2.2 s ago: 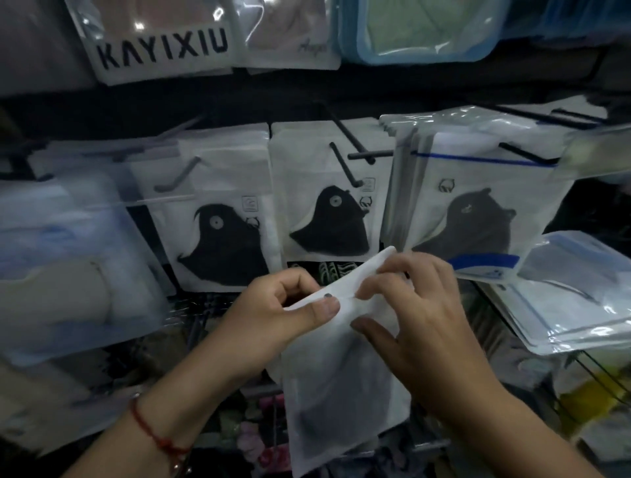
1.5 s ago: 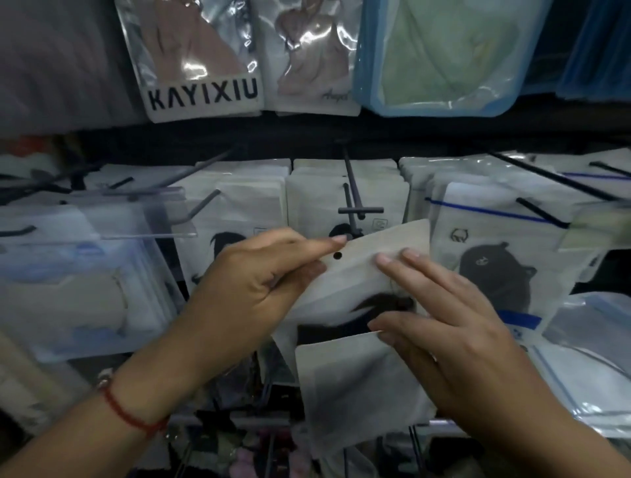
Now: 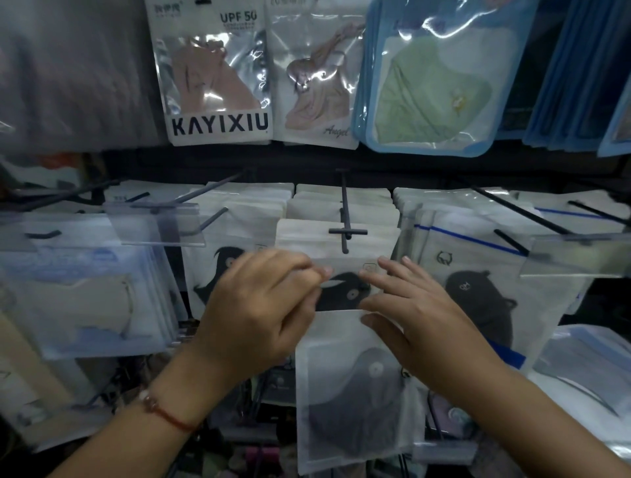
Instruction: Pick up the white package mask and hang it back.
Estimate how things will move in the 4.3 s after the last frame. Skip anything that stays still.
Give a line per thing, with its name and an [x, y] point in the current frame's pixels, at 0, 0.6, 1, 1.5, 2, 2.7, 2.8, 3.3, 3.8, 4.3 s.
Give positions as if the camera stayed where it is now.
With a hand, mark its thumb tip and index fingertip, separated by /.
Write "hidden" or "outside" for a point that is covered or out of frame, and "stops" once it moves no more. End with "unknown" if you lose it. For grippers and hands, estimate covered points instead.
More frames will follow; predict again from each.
white package with gray mask: [360, 392] [349, 343] [345, 322] [341, 316] [336, 295] [329, 294] stops
white package with white-edged black mask: [229, 258] [229, 258] [229, 258] [229, 258] [229, 258] [229, 258] [229, 258] [232, 281] [217, 292] [191, 307]
white mask package: hidden hidden hidden hidden hidden hidden hidden hidden [172, 278] [154, 288]
left hand: [314, 284]/[321, 267] [319, 285]/[343, 260] [315, 269]/[336, 244] [306, 262]/[330, 232] [310, 271]/[324, 235] [210, 316]/[215, 280] [206, 313]/[213, 279] [200, 295]/[185, 258] [182, 285]/[191, 268] [155, 300]/[145, 331]
right hand: [366, 322]/[356, 316] [378, 324]/[371, 267] [364, 327]/[361, 266] [356, 326]/[352, 263] [336, 332]/[334, 273] [259, 336]/[264, 281] [261, 327]/[274, 272] [262, 295]/[265, 275] [264, 303]/[261, 285] [242, 309]/[246, 297]

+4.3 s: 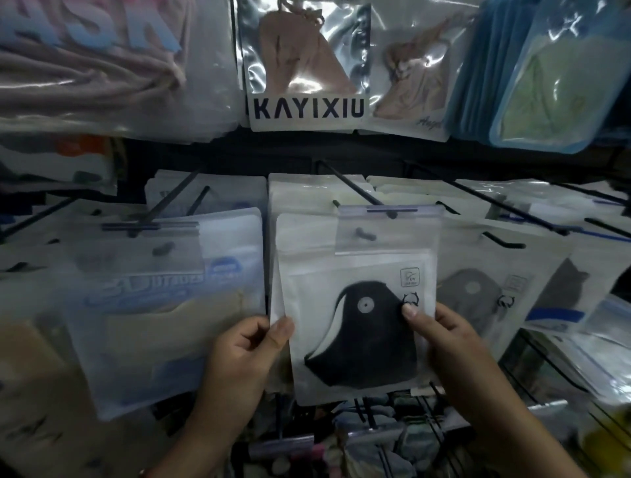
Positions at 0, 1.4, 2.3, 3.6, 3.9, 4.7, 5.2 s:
white package with white-edged black mask: [357, 317] [406, 370] [491, 397] [520, 371] [518, 368] [541, 327] [534, 304]
white mask package: [280, 301] [325, 397] [494, 309] [492, 278] [486, 277] [478, 245] hidden
left hand: [294, 315]/[272, 350] [357, 300]/[353, 312] [448, 298]/[442, 320] [460, 251]/[483, 229] [449, 249]/[473, 226] [484, 284]/[511, 262] [492, 263]/[526, 235]
right hand: [407, 312]/[387, 299] [440, 355]/[455, 301] [509, 340]/[505, 333] [519, 307]/[513, 309] [513, 307]/[510, 308] [552, 295]/[546, 249] [513, 306]/[532, 246]

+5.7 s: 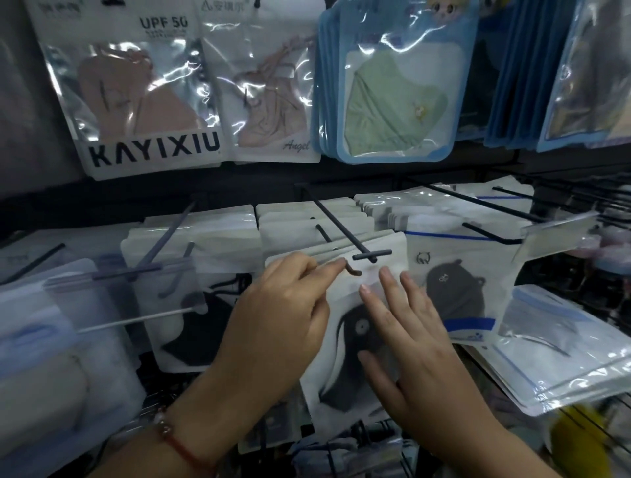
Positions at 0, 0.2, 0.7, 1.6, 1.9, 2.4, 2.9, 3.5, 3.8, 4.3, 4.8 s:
white package with white-edged black mask: [350, 340] [339, 326] [309, 330] stops
white package with black strapped mask: [195, 310] [195, 310] [195, 310] [185, 317] [187, 338] [182, 367] [150, 418] [151, 455] outside outside outside
white package with dark mask: hidden hidden hidden hidden hidden hidden [84, 374] [75, 399] [107, 470] outside [318, 402]
left hand: [317, 289]/[341, 257] [309, 293]/[330, 257] [235, 355]/[239, 306] [157, 329]/[132, 288] [141, 331]/[138, 312] [141, 370]/[138, 375] [93, 425]/[102, 428] [115, 475]/[128, 447] [118, 437]/[135, 352] [229, 417]/[217, 434] [298, 431]/[286, 425]
right hand: [361, 350]/[364, 282] [351, 350]/[352, 286] [269, 402]/[256, 340] [235, 309]/[254, 269] [248, 303]/[248, 294] [253, 320]/[246, 310] [249, 341]/[248, 333] [258, 381]/[252, 360] [281, 419]/[275, 395] [298, 436]/[312, 363] [367, 412]/[381, 420]

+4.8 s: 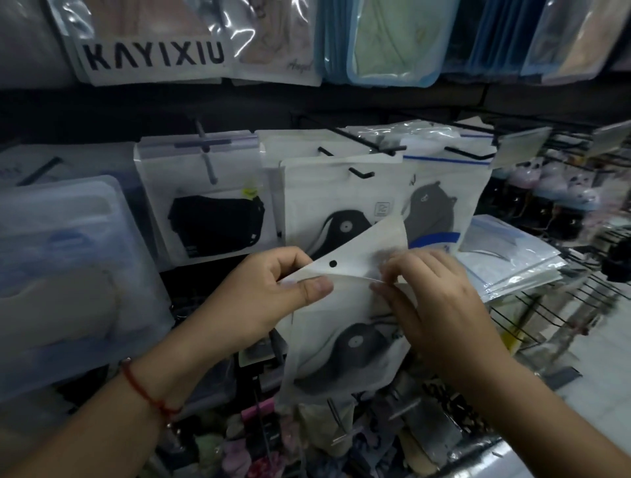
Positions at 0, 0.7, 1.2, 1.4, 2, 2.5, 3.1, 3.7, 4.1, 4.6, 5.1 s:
white package with black strapped mask: [347, 340] [399, 317] [380, 304] [381, 298] [380, 297] [383, 281] [364, 246] [366, 240] [365, 245] [355, 236] [349, 231]
white package with dark mask: [350, 264] [364, 279] [362, 233] [359, 226] [358, 213] [350, 193] hidden hidden hidden hidden hidden
left hand: [339, 281]/[321, 288] [370, 224]/[389, 205] [352, 179]/[375, 165] [345, 180]/[361, 168] [341, 195]/[347, 173] [345, 233]/[378, 210] [349, 184]/[362, 170] [348, 183]/[365, 166] [348, 185]/[367, 165] [335, 198]/[341, 169] [340, 277]/[337, 228]
right hand: [380, 278]/[391, 283] [420, 275]/[408, 268] [395, 256]/[385, 246] [388, 249]/[383, 244] [379, 237]/[367, 235] [389, 228]/[376, 219] [397, 239]/[386, 190] [388, 234]/[379, 188] [383, 241]/[375, 191] [374, 242]/[367, 192] [368, 275]/[365, 226]

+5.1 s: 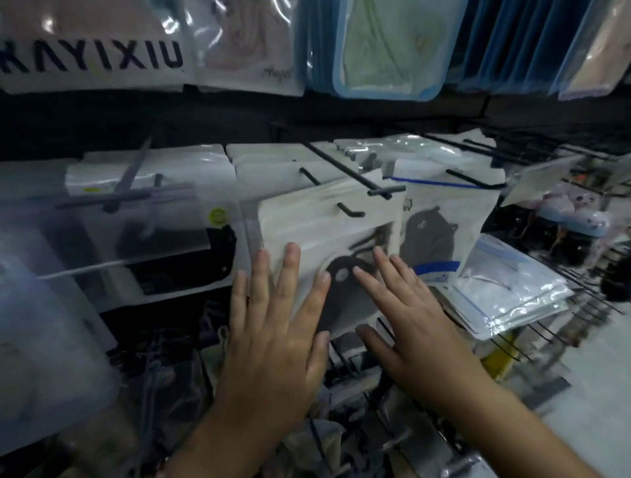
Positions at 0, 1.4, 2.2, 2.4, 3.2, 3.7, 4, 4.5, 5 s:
blue-striped package with gray mask: [436, 227] [436, 227] [436, 227] [436, 227] [445, 232] [503, 255] [527, 276] [590, 347] outside
blue-striped package with pink mask: hidden hidden hidden hidden hidden hidden [467, 302] [467, 296] [574, 349]
left hand: [323, 332]/[320, 271] [436, 268]/[422, 226] [513, 301]/[493, 267] [516, 293]/[495, 276] [408, 241]/[378, 223] [458, 259]/[458, 257] [483, 280]/[439, 238] [521, 299]/[485, 243] [620, 279]/[604, 287]
right hand: [356, 325]/[353, 266] [468, 284]/[472, 234] [545, 297]/[508, 260] [533, 295]/[502, 261] [474, 237]/[478, 238] [526, 248]/[521, 243] [555, 259]/[543, 239] [592, 294]/[567, 275] outside/[627, 240]

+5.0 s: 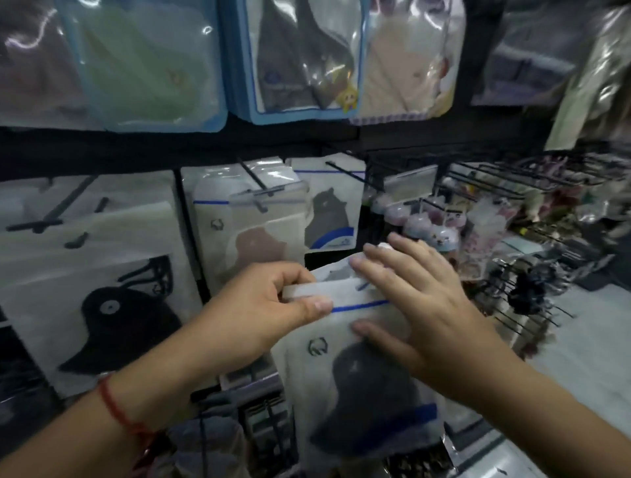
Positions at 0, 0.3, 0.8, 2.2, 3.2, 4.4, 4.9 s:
blue-striped package with gray mask: [360, 375] [418, 317] [434, 299] [421, 275] [427, 277] [380, 223] [371, 232]
blue-striped package with pink mask: [281, 370] [347, 323] [371, 275] [355, 219] [384, 209] hidden hidden
left hand: [332, 297]/[323, 305] [402, 257]/[379, 263] [356, 222]/[376, 207] [335, 201]/[348, 190] [396, 245]/[411, 230] [333, 217]/[350, 190] [332, 260]/[332, 226]
right hand: [358, 319]/[357, 257] [426, 253]/[419, 244] [418, 252]/[419, 252] [424, 233]/[425, 231] [417, 231]/[419, 227] [422, 224]/[404, 200] [394, 281]/[377, 245]

